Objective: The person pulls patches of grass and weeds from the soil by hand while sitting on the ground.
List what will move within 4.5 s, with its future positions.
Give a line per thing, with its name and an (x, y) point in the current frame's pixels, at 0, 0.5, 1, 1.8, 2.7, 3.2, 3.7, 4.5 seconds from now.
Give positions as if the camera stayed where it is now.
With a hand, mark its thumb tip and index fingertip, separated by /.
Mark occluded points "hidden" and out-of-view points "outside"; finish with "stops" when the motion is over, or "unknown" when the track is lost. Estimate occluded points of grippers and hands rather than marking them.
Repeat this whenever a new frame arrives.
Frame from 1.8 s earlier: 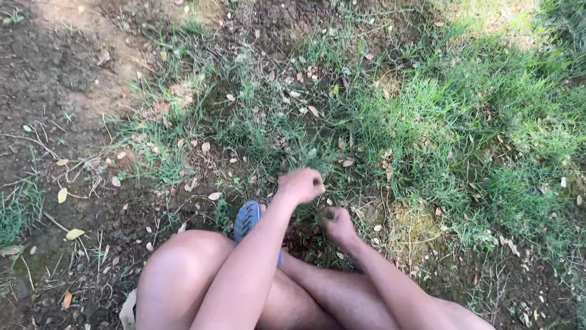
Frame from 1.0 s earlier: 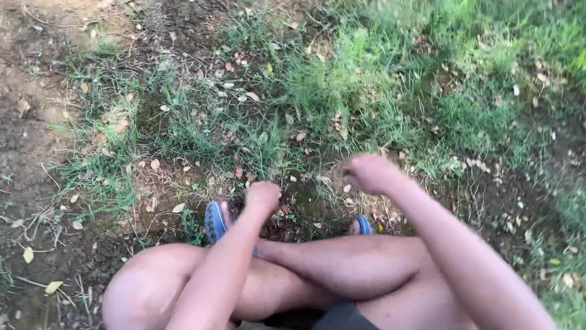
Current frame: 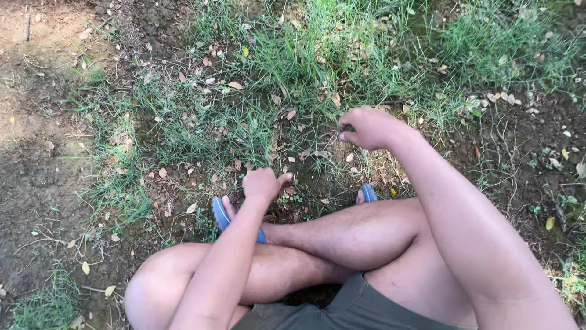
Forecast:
left hand: (283, 178)/(270, 184) (281, 176)/(276, 183) (273, 171)/(276, 181) (231, 129)/(236, 141) (268, 181)/(258, 181) (276, 178)/(276, 185) (275, 171)/(274, 182) (290, 186)/(286, 186)
right hand: (342, 140)/(345, 141) (343, 143)/(346, 143) (343, 142)/(348, 143) (343, 138)/(347, 136) (314, 143)/(308, 136) (309, 127)/(315, 132) (318, 143)/(304, 125) (303, 144)/(280, 137)

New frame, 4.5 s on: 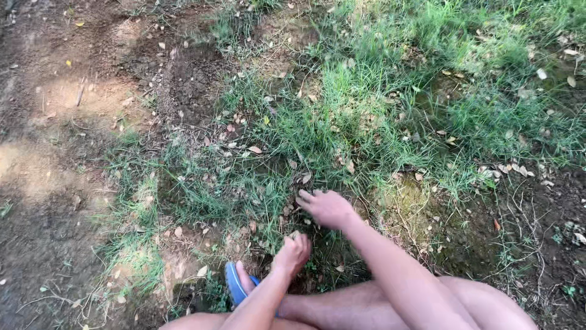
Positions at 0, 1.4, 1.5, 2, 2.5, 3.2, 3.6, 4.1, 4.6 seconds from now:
left hand: (303, 247)/(299, 246) (300, 242)/(297, 246) (297, 243)/(294, 246) (285, 222)/(288, 221) (268, 210)/(262, 203) (259, 204)/(265, 208) (260, 202)/(263, 208) (244, 191)/(251, 197) (269, 217)/(267, 204)
right hand: (318, 208)/(297, 199) (312, 222)/(315, 217) (313, 221)/(317, 216) (308, 221)/(298, 213) (286, 199)/(278, 193) (310, 160)/(306, 177) (285, 212)/(274, 212) (284, 205)/(271, 204) (293, 207)/(298, 207)

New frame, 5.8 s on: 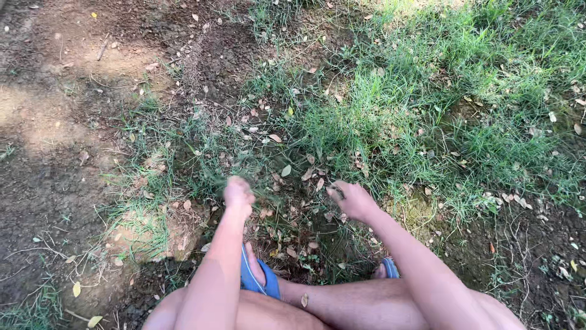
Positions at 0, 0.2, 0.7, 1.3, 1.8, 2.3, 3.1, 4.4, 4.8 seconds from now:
left hand: (243, 181)/(243, 187) (267, 180)/(270, 179) (279, 207)/(275, 203) (292, 203)/(288, 195) (241, 161)/(242, 167) (281, 200)/(274, 193) (273, 173)/(266, 172) (294, 189)/(289, 191) (291, 230)/(285, 219)
right hand: (331, 202)/(333, 196) (309, 228)/(312, 204) (303, 231)/(309, 228) (313, 208)/(312, 207) (311, 208)/(326, 194) (323, 202)/(323, 206) (324, 208)/(327, 208) (346, 233)/(354, 229) (356, 195)/(359, 203)

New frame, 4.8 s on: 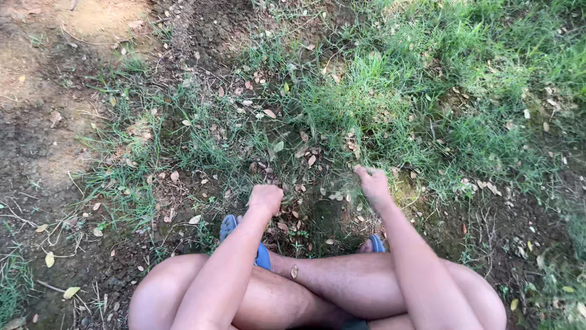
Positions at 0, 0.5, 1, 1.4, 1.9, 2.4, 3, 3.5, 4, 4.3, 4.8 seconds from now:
clump of green grass and weeds: hidden hidden hidden hidden (287, 228) (312, 212) (333, 219) (420, 169) (324, 194) (280, 182) hidden
left hand: (278, 207)/(273, 197) (295, 181)/(277, 172) (283, 147)/(268, 125) (292, 214)/(289, 214) (280, 207)/(255, 201) (317, 232)/(303, 212) (283, 231)/(278, 227) (310, 240)/(308, 245) (314, 180)/(330, 187) (297, 188)/(278, 181) (340, 210)/(336, 202)
right hand: (347, 175)/(348, 183) (305, 196)/(310, 167) (303, 196)/(311, 181) (305, 153)/(299, 146) (306, 227)/(297, 208) (298, 208)/(323, 197) (348, 228)/(343, 224) (419, 180)/(412, 175) (332, 194)/(326, 184) (347, 190)/(336, 182) (357, 192)/(384, 188)

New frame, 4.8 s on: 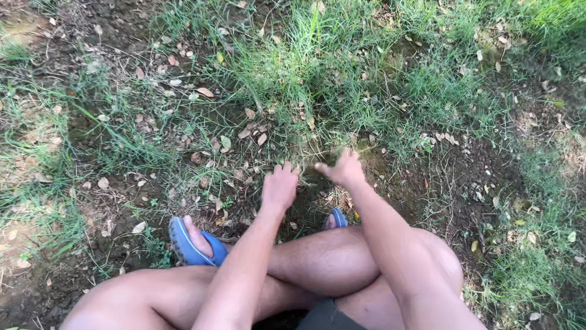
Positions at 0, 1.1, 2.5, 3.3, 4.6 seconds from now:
left hand: (299, 187)/(294, 179) (243, 146)/(254, 163) outside (116, 132)/(127, 136) (229, 198)/(219, 205)
right hand: (314, 166)/(341, 156) (268, 164)/(270, 152) (431, 301)/(424, 268) (228, 240)/(216, 234) (353, 144)/(362, 151)

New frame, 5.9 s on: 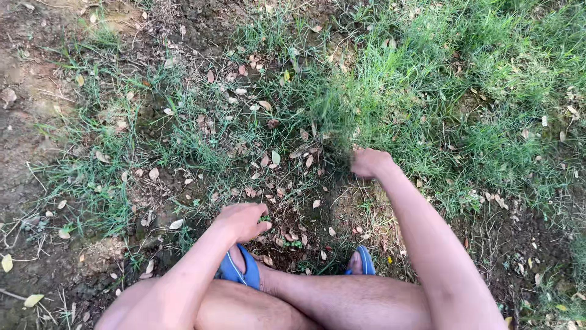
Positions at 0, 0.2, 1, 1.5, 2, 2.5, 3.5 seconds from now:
left hand: (268, 224)/(264, 214) (270, 224)/(267, 213) (267, 224)/(266, 212) (265, 220)/(262, 209) (333, 194)/(333, 195) (334, 151)/(340, 146) (345, 156)/(336, 159)
right hand: (348, 164)/(354, 165) (338, 162)/(347, 169) (340, 173)/(339, 165) (350, 168)/(347, 168) (430, 177)/(424, 166) (444, 175)/(433, 173) (441, 173)/(436, 177)

